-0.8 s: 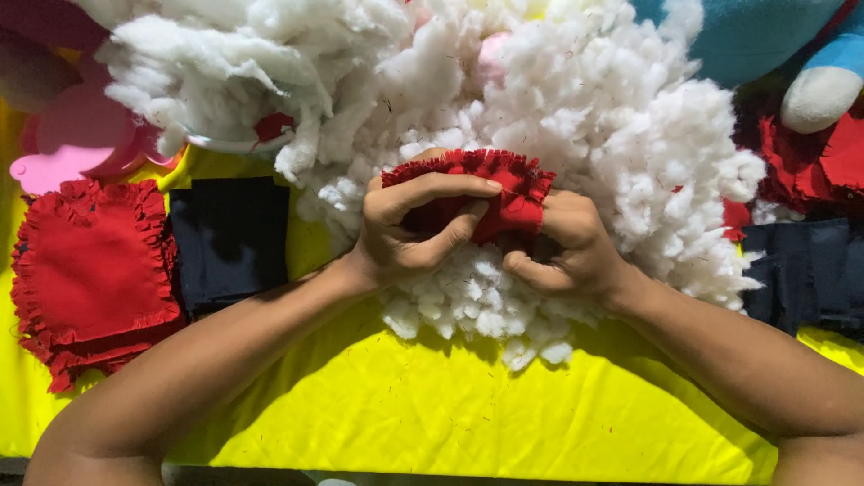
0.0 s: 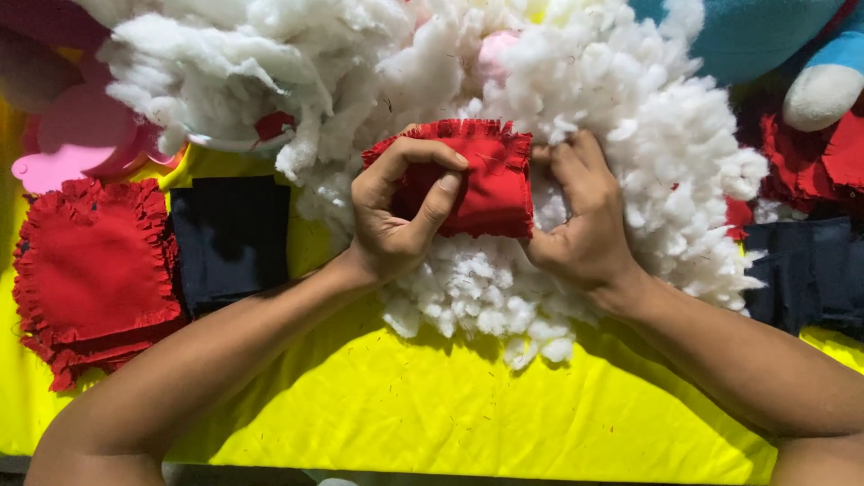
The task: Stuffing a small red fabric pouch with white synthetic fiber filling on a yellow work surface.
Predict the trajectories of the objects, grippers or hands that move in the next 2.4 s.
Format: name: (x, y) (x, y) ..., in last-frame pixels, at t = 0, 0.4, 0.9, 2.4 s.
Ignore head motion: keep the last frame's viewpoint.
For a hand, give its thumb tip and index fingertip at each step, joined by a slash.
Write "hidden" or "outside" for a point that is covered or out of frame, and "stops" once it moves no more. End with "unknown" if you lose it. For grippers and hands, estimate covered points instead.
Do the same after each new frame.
red fabric pouch with frayed edges: (459, 178) (445, 132) (455, 172) (467, 181)
left hand: (451, 169)/(464, 162) (454, 182)/(417, 95) (445, 190)/(445, 145) (482, 213)/(474, 159)
right hand: (506, 199)/(526, 169) (532, 180)/(536, 180) (582, 185)/(596, 174) (506, 265)/(547, 138)

